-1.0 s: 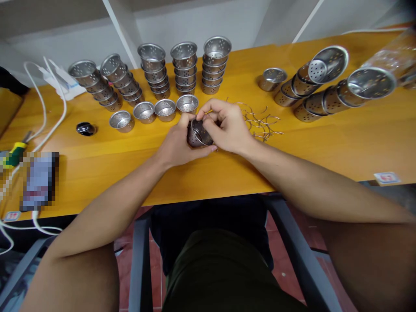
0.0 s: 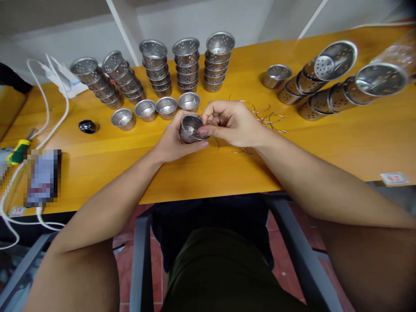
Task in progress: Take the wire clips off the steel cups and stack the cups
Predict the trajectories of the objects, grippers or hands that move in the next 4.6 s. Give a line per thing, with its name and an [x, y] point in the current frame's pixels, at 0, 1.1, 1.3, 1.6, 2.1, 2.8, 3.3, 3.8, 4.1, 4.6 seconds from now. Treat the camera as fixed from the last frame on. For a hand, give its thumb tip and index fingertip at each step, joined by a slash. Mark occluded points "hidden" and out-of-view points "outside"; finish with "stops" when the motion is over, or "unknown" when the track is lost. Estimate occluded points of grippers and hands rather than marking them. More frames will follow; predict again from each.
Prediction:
perforated steel cup: [192, 129] [186, 120] [221, 83] [212, 97] [213, 98] [213, 98] [213, 98] [213, 98] [212, 98] [194, 89]
perforated steel cup: [124, 119] [124, 119] [124, 119] [124, 119] [124, 119] [124, 119] [124, 119] [128, 116] [131, 113] [131, 113]
left hand: [209, 148]/[197, 122] [203, 139]/[189, 103] [197, 126]/[181, 102] [190, 124]/[180, 108] [184, 124]/[183, 111] [199, 145]/[201, 142] [120, 109]/[100, 92] unknown
right hand: [195, 142]/[205, 128] [198, 134]/[197, 127] [215, 105]/[219, 100] [211, 109]/[211, 110] [232, 124]/[231, 118] [224, 129]/[219, 130] [221, 130]/[219, 134] [222, 129]/[220, 130] [216, 110]/[211, 102] [201, 101]/[194, 103]

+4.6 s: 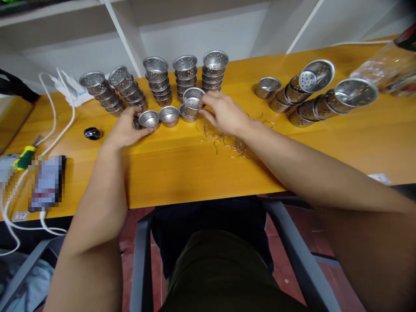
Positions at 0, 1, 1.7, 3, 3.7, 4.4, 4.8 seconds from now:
perforated steel cup: [193, 99] [180, 97] [183, 102] [185, 107] [185, 107] [181, 109] [181, 110]
perforated steel cup: [188, 114] [178, 108] [183, 114] [185, 115] [185, 115] [180, 116] [180, 117]
perforated steel cup: [169, 116] [169, 116] [183, 123] [186, 123] [186, 123] [179, 124] [179, 125]
perforated steel cup: [149, 120] [164, 127] [165, 128] [186, 95] [185, 95] [182, 101] [182, 102]
perforated steel cup: [136, 121] hidden hidden [142, 122] [194, 67] [183, 92] [183, 93]
left hand: [154, 130]/[144, 113] [168, 136]/[165, 120] [169, 140]/[164, 123] [157, 133]/[141, 109] [187, 127]/[164, 90] [191, 129]/[182, 102] [194, 131]/[185, 104]
right hand: [200, 110]/[193, 111] [179, 116]/[173, 109] [183, 118]/[179, 114] [186, 109]/[181, 107] [194, 93]/[186, 88] [179, 120]/[173, 101] [181, 120]/[174, 102]

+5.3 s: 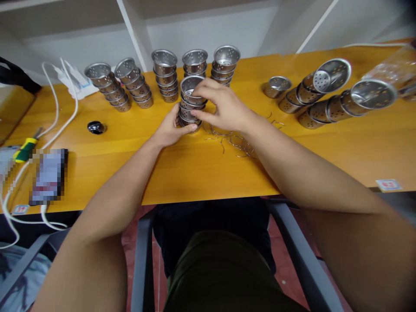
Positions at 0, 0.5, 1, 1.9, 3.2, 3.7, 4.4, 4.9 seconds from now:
perforated steel cup: [189, 106] [190, 108] [188, 110] [190, 110] [236, 94] [260, 82] [261, 80] [264, 76]
perforated steel cup: [188, 114] [189, 116] [188, 117] [189, 118] [232, 103] [255, 90] [256, 89] [258, 84]
perforated steel cup: [187, 122] [188, 123] [187, 124] [189, 125] [228, 112] [249, 98] [251, 97] [253, 91]
perforated steel cup: [191, 99] [192, 101] [190, 103] [191, 103] [240, 86] [265, 73] [265, 71] [269, 66]
perforated steel cup: [194, 89] [193, 91] [190, 93] [191, 93] [245, 74] [270, 60] [271, 58] [277, 51]
left hand: [195, 130]/[193, 106] [196, 130]/[191, 101] [197, 130]/[193, 105] [198, 129]/[191, 100] [188, 128]/[183, 110] [188, 130]/[183, 111] stops
right hand: [187, 120]/[188, 106] [189, 122]/[184, 108] [186, 121]/[182, 112] [187, 113]/[187, 110] [222, 116]/[234, 88] [243, 105]/[268, 79] [242, 100]/[266, 80] [251, 98]/[280, 71]

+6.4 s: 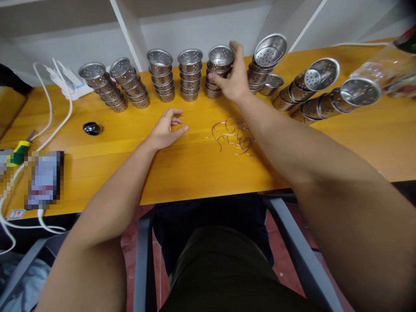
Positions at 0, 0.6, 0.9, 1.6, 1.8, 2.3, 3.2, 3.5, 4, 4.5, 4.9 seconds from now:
perforated steel cup: hidden [197, 103] [197, 110] [202, 107] [192, 119] [188, 121] [172, 129] stops
perforated steel cup: hidden [191, 111] [189, 116] [163, 100] [163, 100] [188, 112] [178, 147] stops
perforated steel cup: hidden [186, 117] [184, 121] [163, 110] [163, 111] [180, 115] [161, 102] [188, 115] [212, 106] [193, 119] [193, 121]
perforated steel cup: hidden [182, 122] [180, 125] [162, 117] [162, 117] [176, 119] [160, 113] [179, 118] [159, 103] [164, 105] [189, 114]
perforated steel cup: hidden [178, 127] [177, 128] hidden hidden hidden hidden hidden [158, 114] [163, 117] [179, 115]
left hand: [185, 130]/[182, 114] [196, 133]/[185, 109] [194, 134]/[185, 114] [185, 122]/[163, 92] [182, 118]/[162, 95] [196, 130]/[180, 106] [179, 114]/[163, 93] [198, 133]/[184, 97] [174, 113]/[156, 93] [182, 119]/[164, 96] [199, 129]/[185, 104]

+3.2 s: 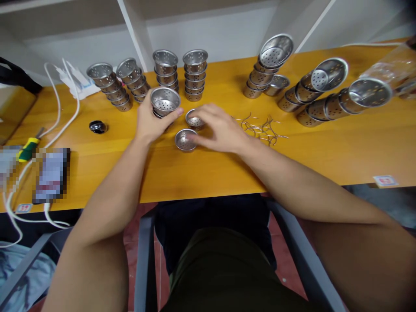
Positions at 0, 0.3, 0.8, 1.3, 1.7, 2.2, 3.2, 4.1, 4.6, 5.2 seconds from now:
perforated steel cup: [194, 119] [194, 119] [194, 119] [194, 119] [194, 119] [194, 119] [194, 119] [194, 119] [194, 119] [168, 123]
perforated steel cup: [165, 101] [192, 114] [216, 106] [197, 119] [197, 120] stops
perforated steel cup: [164, 112] [184, 117] [163, 101] [169, 104] [194, 112] [223, 94] [212, 107] stops
perforated steel cup: hidden hidden [162, 113] [167, 116] [183, 115] [150, 104] [160, 114] stops
thin wire clip: hidden hidden hidden hidden hidden hidden [227, 123] [238, 97] [241, 102] [225, 117]
left hand: [183, 113]/[167, 93] [201, 133]/[188, 97] [178, 112]/[160, 92] [186, 118]/[169, 96] [203, 128]/[189, 103] [169, 107]/[151, 95] [178, 120]/[175, 110] [166, 123]/[169, 116] [168, 121]/[170, 114] [176, 135]/[166, 111]
right hand: [184, 145]/[180, 118] [181, 134]/[182, 93] [208, 121]/[209, 97] [192, 134]/[187, 100] [178, 132]/[179, 98] [209, 111]/[214, 77] [231, 125]/[232, 127] [239, 100]/[253, 94] [234, 94]/[250, 91] [217, 116]/[225, 112]

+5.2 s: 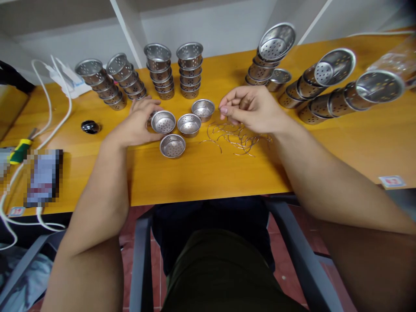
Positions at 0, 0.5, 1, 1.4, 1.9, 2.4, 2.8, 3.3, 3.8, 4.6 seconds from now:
perforated steel cup: [162, 122] [190, 126] [191, 128] [192, 128] [188, 122] [199, 120] [203, 120] [204, 122] [194, 127] [192, 126]
thin wire clip: [220, 116] [204, 112] [203, 116] [205, 118] [206, 126] [202, 113] [202, 112] [196, 115] [192, 126] [193, 131]
left hand: [170, 135]/[161, 110] [201, 147]/[197, 115] [202, 152]/[199, 118] [197, 158]/[199, 120] [196, 151]/[193, 114] [198, 150]/[188, 111] [201, 147]/[194, 112] [203, 152]/[198, 110] [209, 145]/[201, 117] [204, 149]/[198, 112]
right hand: [211, 115]/[221, 110] [200, 114]/[204, 113] [198, 120]/[198, 118] [198, 123]/[203, 116] [201, 124]/[202, 116] [198, 115]/[201, 115] [197, 114]/[198, 115] [197, 115]/[197, 110] [193, 122]/[199, 125] [194, 143]/[202, 131]

